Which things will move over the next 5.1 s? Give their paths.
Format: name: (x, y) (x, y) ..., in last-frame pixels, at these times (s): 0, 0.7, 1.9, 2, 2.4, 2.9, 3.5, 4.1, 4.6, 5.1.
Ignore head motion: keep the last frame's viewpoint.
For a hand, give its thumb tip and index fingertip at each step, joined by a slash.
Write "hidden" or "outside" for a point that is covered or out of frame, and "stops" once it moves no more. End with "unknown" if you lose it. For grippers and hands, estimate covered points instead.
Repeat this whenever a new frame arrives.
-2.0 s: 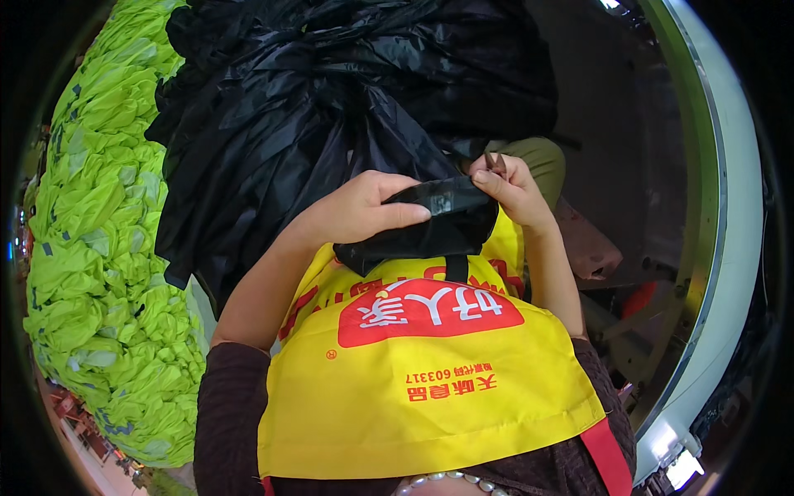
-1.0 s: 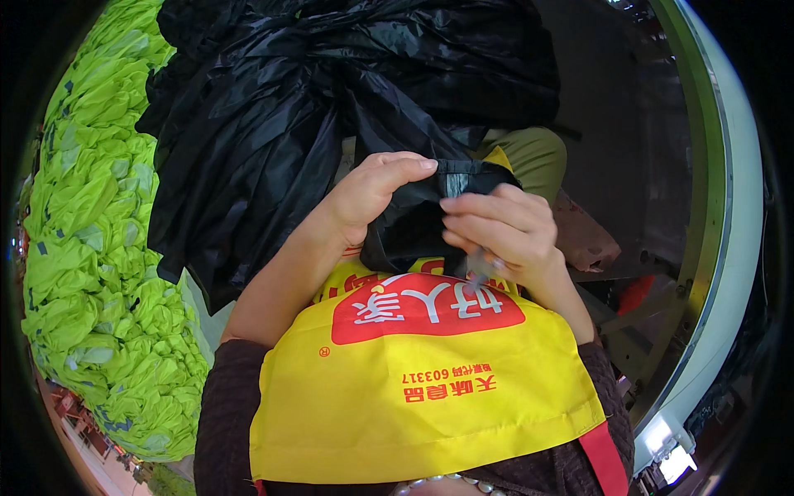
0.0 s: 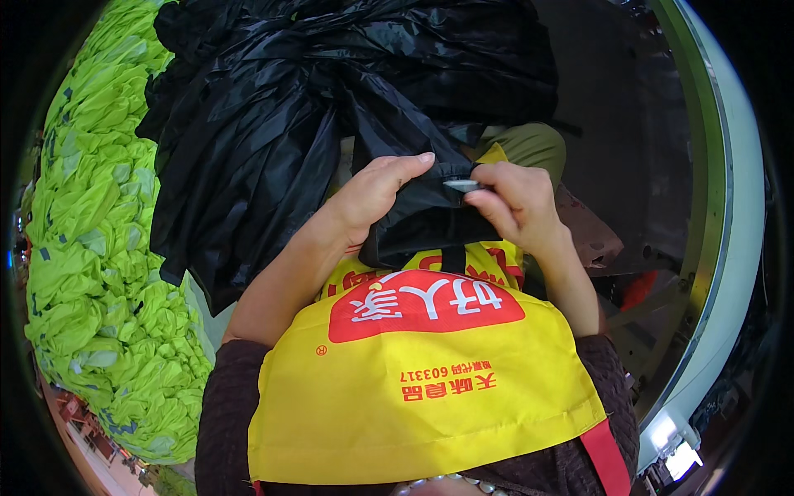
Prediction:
metal thread snips: (466, 186) (534, 101) (437, 165) (438, 162) (449, 153) (457, 140) (418, 179) (455, 160) (448, 206) (408, 179)
black nylon garment piece: (419, 201) (169, 202) (222, 218) stops
black nylon garment piece: hidden (457, 108) (422, 132) (422, 132) (413, 144) (397, 183) (400, 197) (409, 194) (385, 172) (363, 173)
left hand: (430, 157)/(445, 177) (99, 228)/(97, 218) (401, 157)/(412, 141) (405, 160)/(416, 147) (387, 159)/(392, 142) (371, 167)/(381, 170) (387, 165)/(396, 185) (389, 191)/(390, 181) (346, 198)/(345, 199) (351, 216)/(351, 213)
right hand: (474, 190)/(480, 179) (516, 101)/(509, 104) (412, 181)/(398, 158) (417, 177)/(403, 167) (449, 153)/(446, 140) (430, 151)/(432, 157) (417, 176)/(410, 162) (443, 167)/(441, 148) (440, 188)/(435, 178) (372, 208)/(371, 185)

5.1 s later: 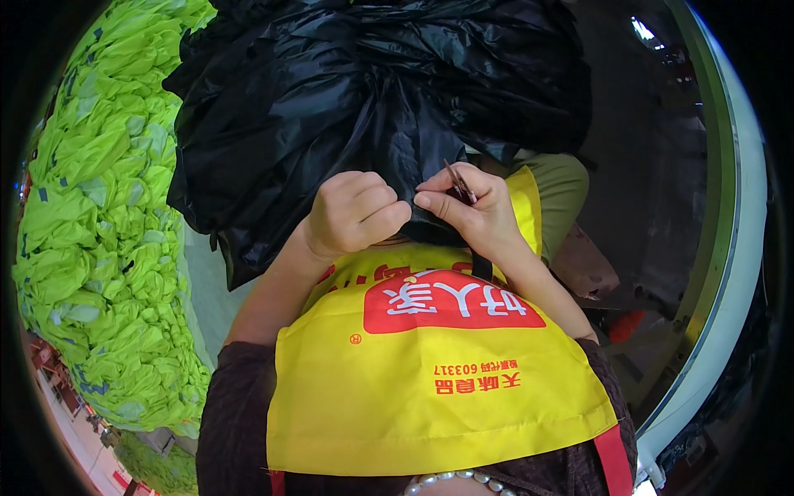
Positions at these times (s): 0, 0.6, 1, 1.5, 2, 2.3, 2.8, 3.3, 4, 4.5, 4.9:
metal thread snips: (460, 186) (450, 193) (534, 127) (556, 102) (587, 55) (540, 85) (497, 171) (504, 165) (501, 148) (480, 178) (479, 201)
black nylon garment piece: (416, 171) (417, 168) (202, 148) (250, 166) (256, 178) stops
black nylon garment piece: hidden hidden hidden (528, 87) (547, 60) (500, 115) (420, 150) (416, 150) (441, 171) (443, 182) (442, 182)
left hand: (396, 212)/(400, 209) (395, 195)/(399, 196) (126, 177)/(119, 173) (224, 217)/(222, 220) (327, 177)/(317, 137) (376, 166)/(359, 130) (365, 124)/(403, 123) (333, 146)/(357, 144) (432, 153)/(441, 161) (441, 151)/(450, 156) (448, 157)/(457, 162)
right hand: (421, 207)/(422, 184) (422, 211)/(430, 204) (505, 128)/(507, 134) (555, 103)/(559, 105) (593, 60)/(597, 66) (528, 106)/(521, 110) (458, 196)/(458, 157) (495, 168)/(491, 148) (481, 160)/(484, 167) (470, 178)/(468, 156) (480, 191)/(478, 184)

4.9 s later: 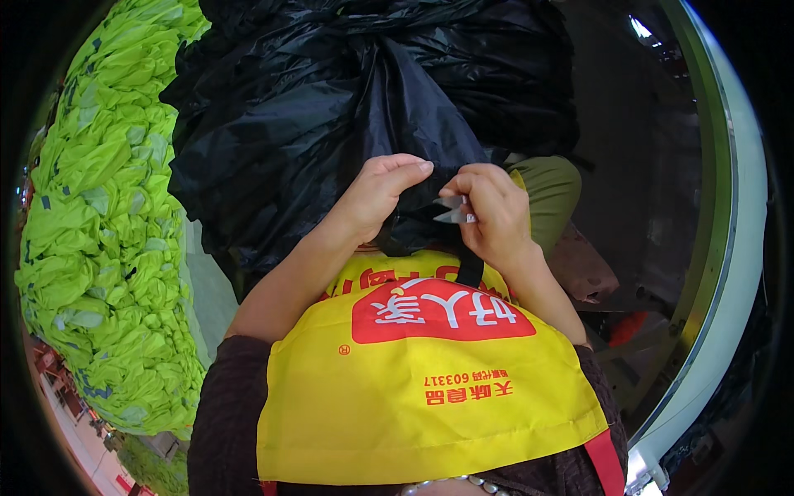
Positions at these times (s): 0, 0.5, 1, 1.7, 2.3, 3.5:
metal thread snips: (457, 211) (467, 182) (454, 181) (550, 140) (516, 155) (583, 173)
black nylon garment piece: (419, 192) (420, 193) (420, 193) (235, 167) (201, 164) (201, 164)
left hand: (425, 166)/(435, 171) (421, 160)/(434, 166) (425, 162)/(434, 169) (161, 208)/(171, 205) (220, 161)/(163, 141) (325, 140)/(310, 105)
right hand: (458, 200)/(454, 193) (470, 195)/(481, 177) (459, 193)/(467, 178) (538, 139)/(534, 139) (509, 153)/(507, 154) (578, 165)/(578, 164)

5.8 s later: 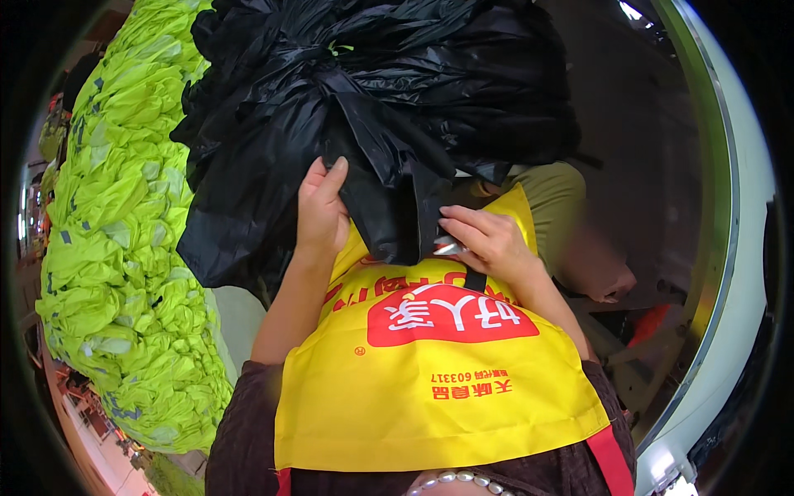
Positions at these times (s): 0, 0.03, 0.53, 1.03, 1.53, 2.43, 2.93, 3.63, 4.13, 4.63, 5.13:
metal thread snips: (449, 246) (454, 250) (491, 203) (485, 213) (517, 159) (516, 186) (506, 223) (495, 233) (517, 220) (529, 218) (553, 231)
black nylon garment piece: (391, 208) (393, 210) (408, 210) (432, 213) (448, 222) (445, 240) (441, 247) (446, 252) (451, 262) (446, 258) (458, 250)
left hand: (340, 160)/(348, 146) (341, 161)/(348, 145) (359, 199)/(343, 162) (399, 197)/(390, 188) (421, 198)/(430, 196) (465, 214)/(466, 211) (459, 194)/(469, 202) (467, 199)/(475, 204) (478, 243)/(484, 239) (467, 244)/(475, 233) (473, 210)/(486, 225)
right hand: (458, 246)/(448, 226) (466, 245)/(458, 225) (476, 212)/(475, 199) (483, 222)/(480, 207) (490, 177)/(489, 165) (495, 201)/(487, 207) (487, 224)/(489, 204) (497, 217)/(497, 211) (493, 223)/(500, 212) (504, 234)/(508, 225) (514, 238)/(521, 211)

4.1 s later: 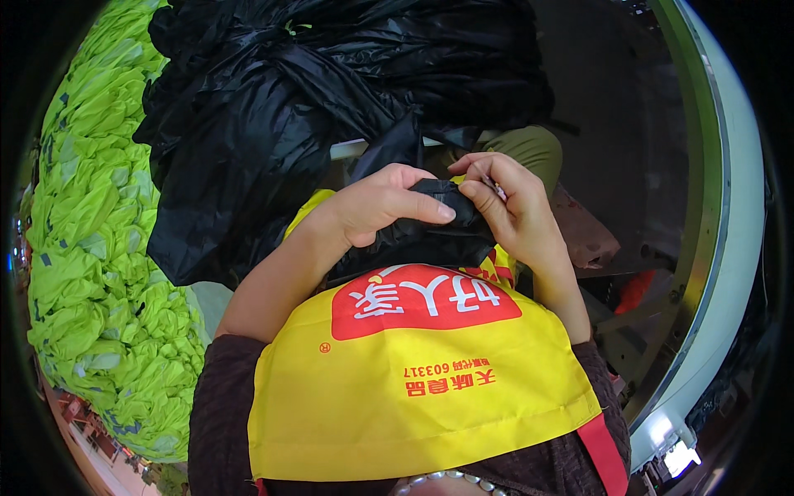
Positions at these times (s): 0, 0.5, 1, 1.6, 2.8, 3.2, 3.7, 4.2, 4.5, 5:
metal thread snips: (491, 185) (505, 183) (534, 196) (530, 179) (479, 212) (524, 194) (501, 186) (472, 204) (468, 200) (468, 194)
left hand: (449, 212)/(455, 208) (436, 215)/(445, 202) (440, 176)/(457, 193) (444, 182)/(457, 193) (450, 187)/(462, 208) (450, 194)/(458, 199) (425, 173)/(442, 190) (430, 167)/(446, 191) (435, 174)/(449, 197) (434, 174)/(447, 198)
right hand: (464, 190)/(472, 177) (478, 202)/(482, 192) (490, 205)/(496, 175) (491, 193)/(489, 178) (487, 228)/(487, 198) (492, 217)/(503, 183) (481, 206)/(486, 184) (478, 219)/(480, 192) (474, 218)/(476, 191) (479, 203)/(481, 184)

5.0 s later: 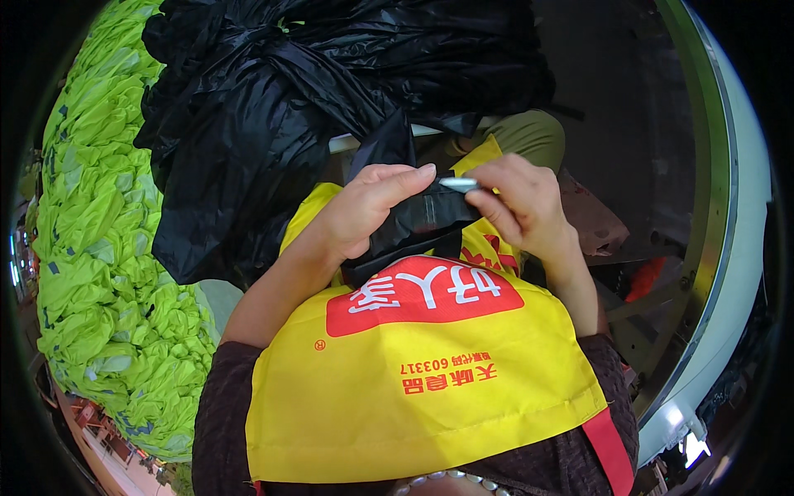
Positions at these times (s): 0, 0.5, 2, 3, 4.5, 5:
metal thread snips: (463, 185) (467, 124) (433, 171) (491, 121) (449, 129) (425, 109)
black nylon garment piece: (416, 223) (396, 220) (206, 220) stops
black nylon garment piece: hidden hidden (395, 128) (393, 126) (376, 161) (383, 163)
left hand: (426, 164)/(442, 189) (391, 204)/(397, 199) (378, 165)/(377, 134) (318, 177)/(327, 157) (330, 108)/(340, 108) (358, 120)/(366, 121)
right hand: (475, 193)/(477, 173) (440, 142)/(444, 142) (417, 174)/(414, 156) (490, 124)/(489, 112) (436, 146)/(437, 140) (400, 120)/(404, 113)

